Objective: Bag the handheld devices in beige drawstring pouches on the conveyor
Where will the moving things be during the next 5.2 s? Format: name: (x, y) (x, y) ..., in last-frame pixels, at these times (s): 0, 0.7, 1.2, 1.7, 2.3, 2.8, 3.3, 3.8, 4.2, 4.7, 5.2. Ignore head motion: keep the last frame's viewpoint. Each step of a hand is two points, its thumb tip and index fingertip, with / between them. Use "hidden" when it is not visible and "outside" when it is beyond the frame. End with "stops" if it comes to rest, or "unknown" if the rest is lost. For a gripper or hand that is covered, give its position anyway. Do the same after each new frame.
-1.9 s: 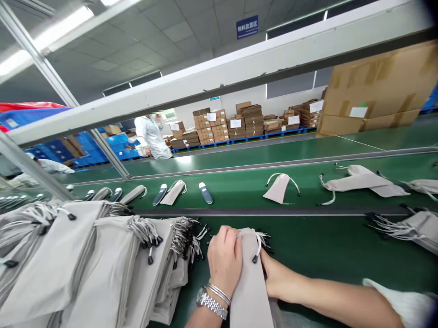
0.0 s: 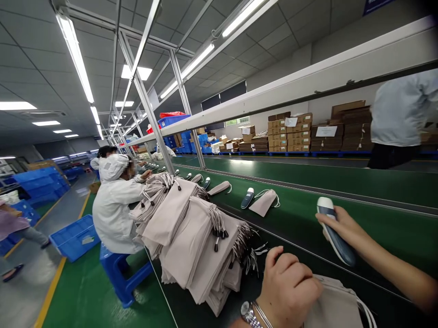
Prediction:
blue-grey handheld device with white cap: (335, 232) (402, 253) hidden hidden hidden hidden hidden hidden hidden hidden hidden
blue-grey handheld device with white cap: (248, 198) (248, 198) (248, 198) (248, 198) (248, 198) (248, 198) (353, 217) (405, 259) (355, 279) hidden hidden
beige drawstring pouch: (333, 308) outside (322, 324) (393, 311) outside outside stops
left hand: (307, 277)/(316, 289) (342, 297)/(337, 304) (301, 247)/(294, 248) (334, 291)/(343, 303) (317, 282)/(319, 277) (302, 274)/(313, 278) (306, 274)/(319, 289) (320, 281)/(320, 289) (329, 276)/(320, 280) (272, 229)/(265, 229) (310, 295)/(320, 295)
right hand: (315, 212)/(321, 212) (373, 233)/(390, 194) (354, 260)/(342, 252) outside outside (316, 208)/(317, 198) (314, 209)/(319, 201) (347, 250)/(363, 226) (356, 263)/(337, 269) outside (328, 197)/(328, 178)

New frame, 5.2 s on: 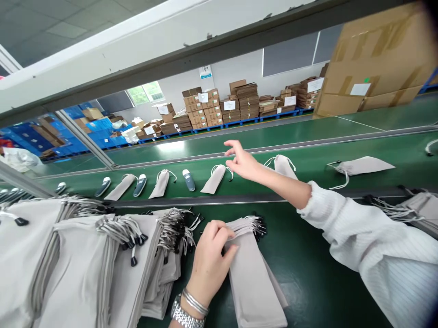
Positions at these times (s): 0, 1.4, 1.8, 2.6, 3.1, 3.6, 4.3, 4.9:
blue-grey handheld device with white cap: (188, 180) (252, 192) (253, 196) (255, 194) hidden hidden hidden hidden
beige drawstring pouch: (253, 278) (251, 275) (255, 276) (257, 281) (257, 275) (263, 195) (285, 193) (285, 193)
left hand: (229, 244)/(234, 241) (226, 230)/(231, 236) (232, 233)/(234, 238) (243, 235)/(239, 239) (208, 225)/(201, 230) (241, 240)/(247, 241) (251, 250)/(249, 248) (252, 253)/(252, 253)
right hand: (228, 162)/(224, 145) (246, 185)/(248, 171) (248, 194)/(251, 173) (255, 180)/(251, 167) (250, 204)/(250, 204) (282, 149)/(282, 152) (246, 201)/(243, 201) (247, 203)/(244, 203)

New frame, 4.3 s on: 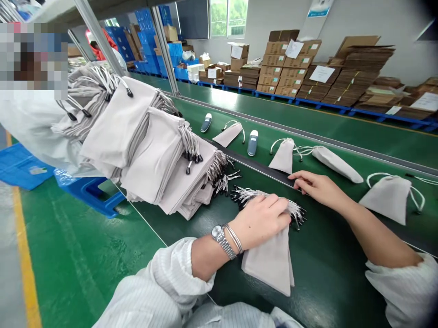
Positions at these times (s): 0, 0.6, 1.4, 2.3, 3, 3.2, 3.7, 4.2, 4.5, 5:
blue-grey handheld device with white cap: (253, 143) (253, 143) (253, 143) (306, 170) hidden hidden hidden hidden hidden hidden
blue-grey handheld device with white cap: (206, 123) (206, 123) (206, 123) (206, 123) (206, 123) (206, 123) (257, 140) (312, 164) (291, 186) hidden
beige drawstring pouch: (268, 253) (268, 253) (268, 253) (273, 241) (352, 205) (363, 195) (395, 167) stops
beige drawstring pouch: hidden hidden hidden hidden (273, 240) (271, 240) (269, 231) (278, 238) (282, 239) (285, 243)
left hand: (285, 221)/(282, 219) (285, 225)/(282, 224) (281, 210)/(283, 207) (287, 206)/(282, 208) (269, 194)/(272, 186) (266, 198)/(272, 201) (266, 194)/(268, 202) (279, 200)/(274, 202) (280, 201)/(271, 201) (295, 208)/(280, 207)
right hand: (296, 181)/(289, 179) (294, 184)/(289, 183) (293, 183)/(286, 181) (311, 155)/(308, 149) outside (338, 125)/(362, 96) (251, 145)/(257, 140) (311, 165)/(298, 161) (304, 197)/(284, 188) (324, 214)/(298, 201)

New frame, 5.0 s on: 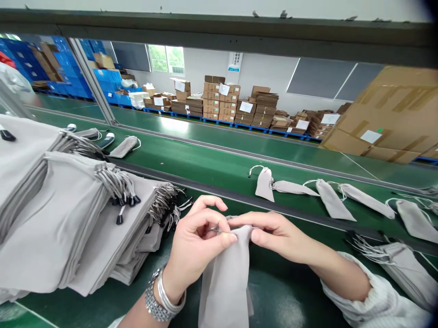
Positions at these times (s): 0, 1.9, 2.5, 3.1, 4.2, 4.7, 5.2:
beige drawstring pouch: (228, 278) (347, 180) (347, 180) (347, 180) (347, 180) hidden hidden
beige drawstring pouch: hidden (267, 282) (268, 293) (298, 292) (256, 246) (250, 242) (250, 242)
small stack of beige pouches: (229, 296) (325, 278) (283, 266) hidden (253, 243) (250, 237) (250, 237)
left hand: (233, 235)/(222, 237) (231, 232)/(225, 224) (220, 237)/(213, 227) (245, 228)/(242, 218) (247, 238)/(239, 221) (246, 244)/(235, 224) (248, 244)/(237, 223)
right hand: (253, 233)/(235, 226) (297, 247)/(296, 220) (254, 216)/(247, 211) unknown

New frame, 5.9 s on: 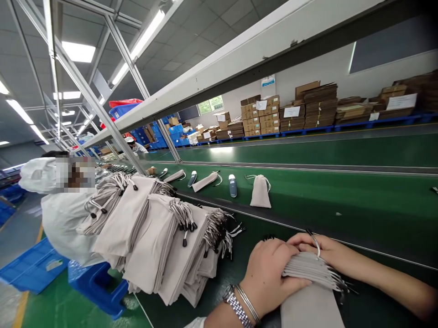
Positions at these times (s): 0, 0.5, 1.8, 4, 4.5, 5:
blue-grey handheld device with white cap: (233, 186) (233, 186) (233, 186) (315, 192) hidden hidden
beige drawstring pouch: (309, 301) (309, 301) (309, 301) hidden hidden (385, 274)
right hand: (295, 244)/(285, 249) (295, 247)/(286, 250) (294, 245)/(284, 251) (305, 190)/(311, 174) unknown

